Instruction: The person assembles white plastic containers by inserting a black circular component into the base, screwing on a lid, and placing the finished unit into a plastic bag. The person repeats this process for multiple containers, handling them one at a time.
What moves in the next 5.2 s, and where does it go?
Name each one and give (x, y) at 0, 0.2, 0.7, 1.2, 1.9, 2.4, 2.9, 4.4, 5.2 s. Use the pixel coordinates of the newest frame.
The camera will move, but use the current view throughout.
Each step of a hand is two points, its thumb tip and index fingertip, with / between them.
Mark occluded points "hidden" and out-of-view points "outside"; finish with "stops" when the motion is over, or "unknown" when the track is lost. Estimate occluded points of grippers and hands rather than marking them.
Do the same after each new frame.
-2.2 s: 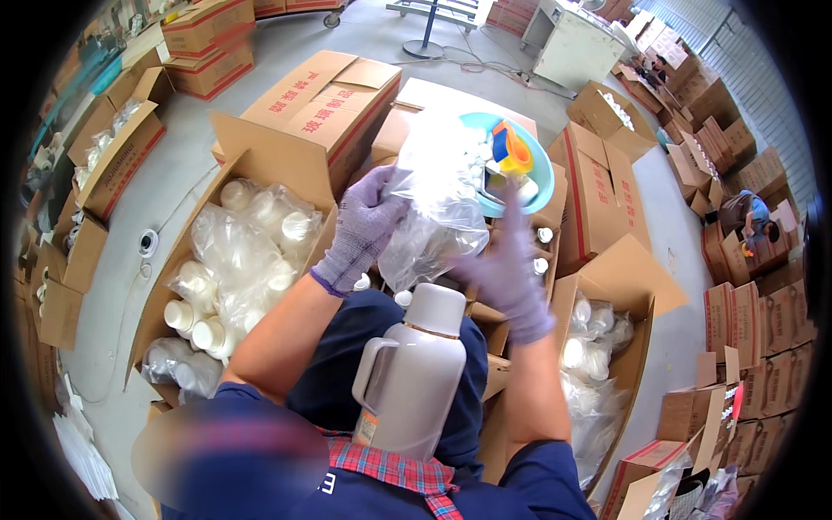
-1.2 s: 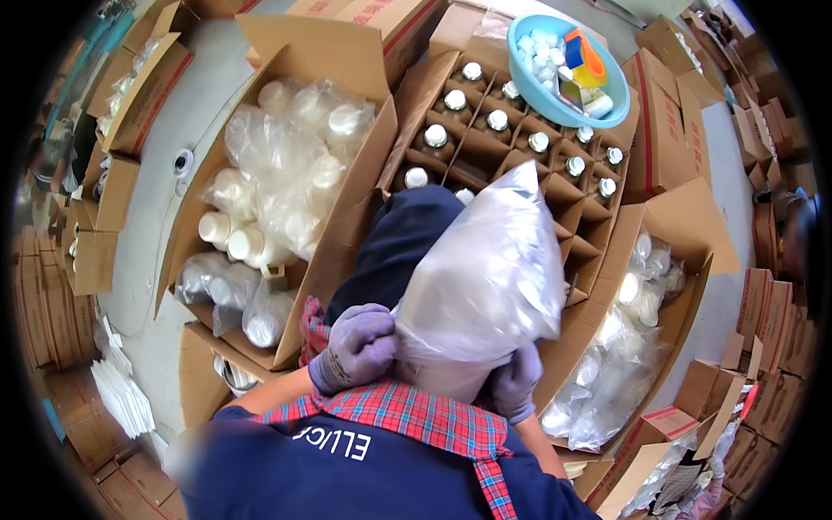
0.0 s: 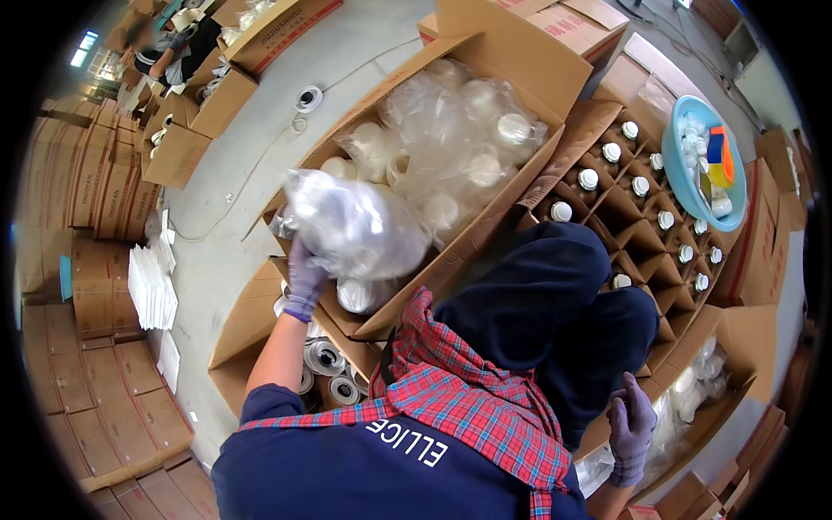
gray thermos with handle: (367, 237) (407, 254) (400, 248) stops
clear plastic bag: (355, 226) (409, 251) (401, 247) stops
cream thermos shell with handle: (378, 210) (378, 210) (378, 210) (367, 206) (643, 349) (678, 302) (659, 329) (630, 431) (613, 430)
silver glass vacuum liner: (589, 247) (589, 247) (589, 247) (589, 247) (589, 247) (576, 255) (684, 198) hidden hidden
left hand: (326, 247)/(314, 222) (376, 265)/(376, 243) (362, 233)/(367, 232) (356, 215)/(365, 216) (560, 269)/(583, 255) (588, 267)/(600, 244) (659, 182)/(669, 176) (612, 463)/(674, 404) (565, 442)/(641, 391)
right hand: (617, 405)/(627, 376) (616, 408)/(626, 381) (615, 396)/(622, 370) (605, 402)/(614, 378) (628, 317)/(644, 293) (572, 261)/(573, 244) (696, 248)/(737, 210) (607, 397)/(623, 373) (633, 432)/(633, 409)

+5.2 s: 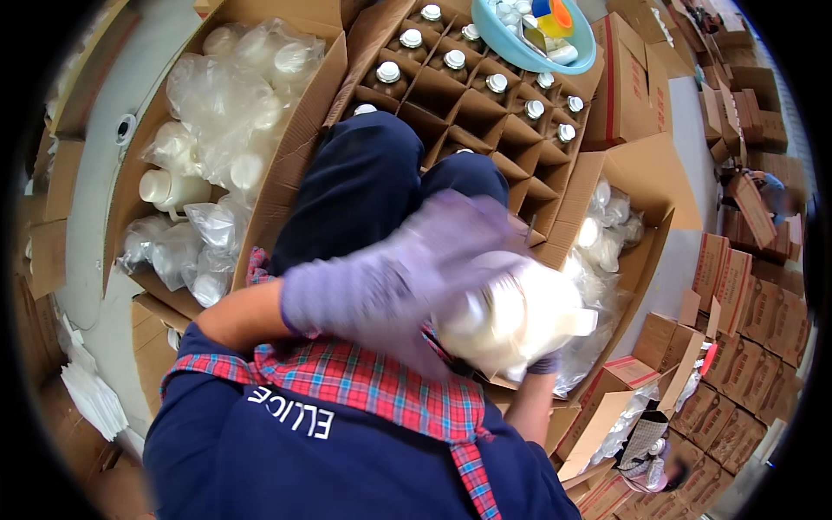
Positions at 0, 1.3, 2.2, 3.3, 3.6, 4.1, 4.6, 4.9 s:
cream thermos shell with handle: (510, 316) (480, 285) (375, 199) (461, 233) stops
cream base cap with black center: hidden hidden hidden (551, 198) (503, 104) (507, 71) (523, 66) (513, 51)
left hand: (440, 356)/(502, 264) (345, 200)/(367, 166) (389, 98)/(395, 108) (523, 241)/(519, 116) (503, 183)/(459, 39) (506, 148)/(487, 16) (518, 148)/(514, 16) (516, 122)/(514, 6)
right hand: (554, 303)/(542, 280) (523, 279)/(533, 248) (564, 321)/(579, 316) (526, 297)/(558, 275) (515, 168)/(576, 109) (533, 118)/(579, 61) (491, 106)/(536, 41) (478, 106)/(546, 41)

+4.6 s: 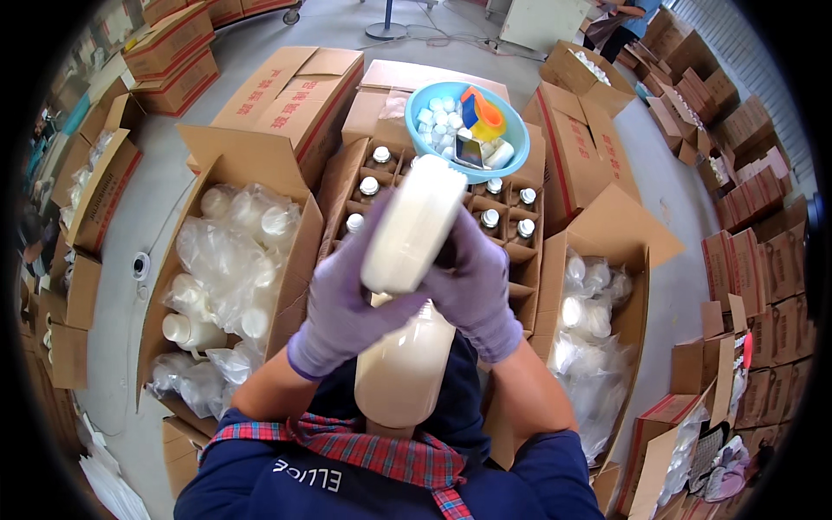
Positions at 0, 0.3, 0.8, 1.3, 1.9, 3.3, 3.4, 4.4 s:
cream thermos shell with handle: (403, 364) (403, 364) (408, 350) (406, 347) (413, 330) (421, 390) (423, 390) (400, 421)
cream base cap with black center: (413, 227) (410, 213) (419, 277) (415, 277) (430, 259) (462, 381) (464, 383) (440, 436)
small metal pronged tool: (512, 326) (512, 326) (512, 326) (512, 326) (512, 326) hidden hidden (459, 463)
left hand: (420, 295)/(391, 195) (417, 275)/(396, 179) (380, 291)/(421, 254) (382, 261)/(407, 264) (376, 248)/(385, 235) (391, 390)/(376, 397) (390, 391)/(374, 398) (438, 376)/(437, 379)
right hand: (403, 264)/(426, 196) (402, 261)/(442, 185) (467, 281)/(433, 256) (442, 327)/(430, 290) (461, 322)/(452, 268) (513, 341)/(515, 313) (524, 315)/(527, 298) (490, 479)/(490, 466)

